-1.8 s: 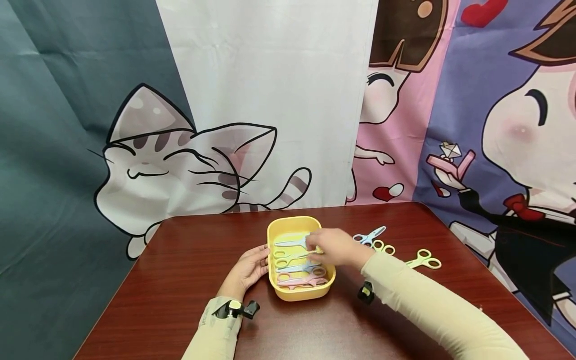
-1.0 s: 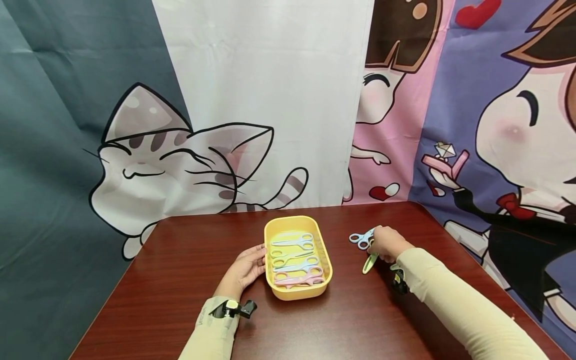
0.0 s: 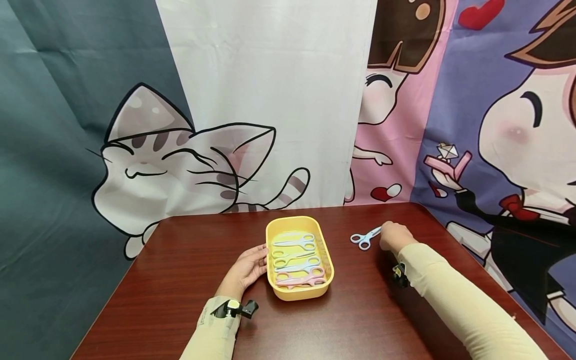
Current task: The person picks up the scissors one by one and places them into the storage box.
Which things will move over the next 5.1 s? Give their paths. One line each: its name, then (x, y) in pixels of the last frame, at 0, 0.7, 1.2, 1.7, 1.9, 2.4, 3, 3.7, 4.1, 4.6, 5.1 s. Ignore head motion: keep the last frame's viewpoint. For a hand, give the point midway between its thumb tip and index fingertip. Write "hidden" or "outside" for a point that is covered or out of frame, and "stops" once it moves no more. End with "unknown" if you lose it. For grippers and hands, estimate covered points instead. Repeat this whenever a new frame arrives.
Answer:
light green scissors: (371, 242) (361, 214) (319, 213) (288, 239) (287, 255) (290, 269) stops
right hand: (389, 240) (367, 219) (323, 219) (296, 245) (292, 256) (295, 264) (295, 265) (303, 237) (344, 222) (366, 233) (368, 240)

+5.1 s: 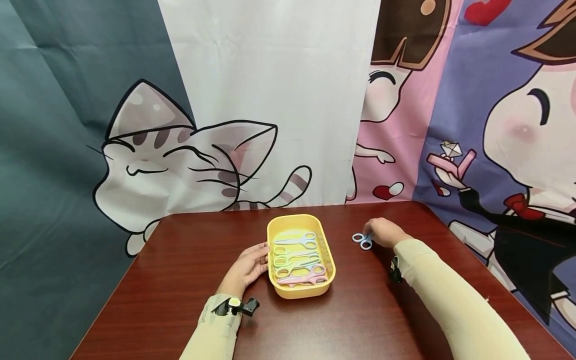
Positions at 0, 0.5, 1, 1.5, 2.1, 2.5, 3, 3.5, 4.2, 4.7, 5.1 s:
light blue scissors: (366, 239) (366, 239) (364, 241) (362, 242) (362, 246) (363, 247) (349, 234) (331, 215) (292, 245) (293, 250) (293, 253)
right hand: (370, 238) (368, 242) (365, 245) (361, 238) (360, 243) (363, 240) (355, 232) (335, 215) (296, 250) (297, 254) (296, 257)

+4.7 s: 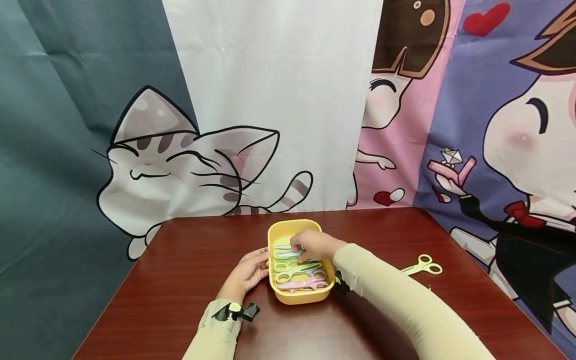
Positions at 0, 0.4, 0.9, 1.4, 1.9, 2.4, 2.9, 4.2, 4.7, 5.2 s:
light green scissors: (422, 266) (422, 266) (422, 266) (422, 266) (422, 266) (421, 267) (419, 270) (418, 273) (416, 276) (401, 262)
right hand: (298, 259) (297, 262) (299, 253) (344, 231) (400, 246) (421, 262) (420, 273) (409, 270) (411, 268) (409, 263)

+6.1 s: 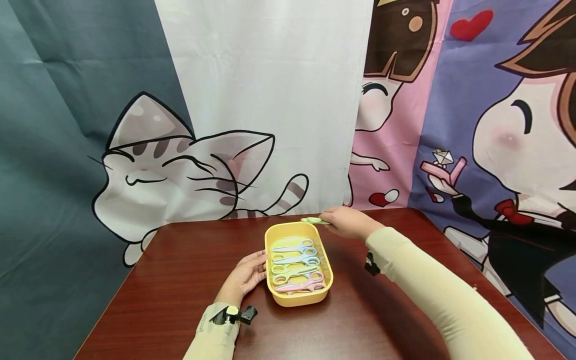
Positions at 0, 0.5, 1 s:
light green scissors: (318, 221) (295, 235) (287, 244)
right hand: (324, 228) (303, 236) (293, 243)

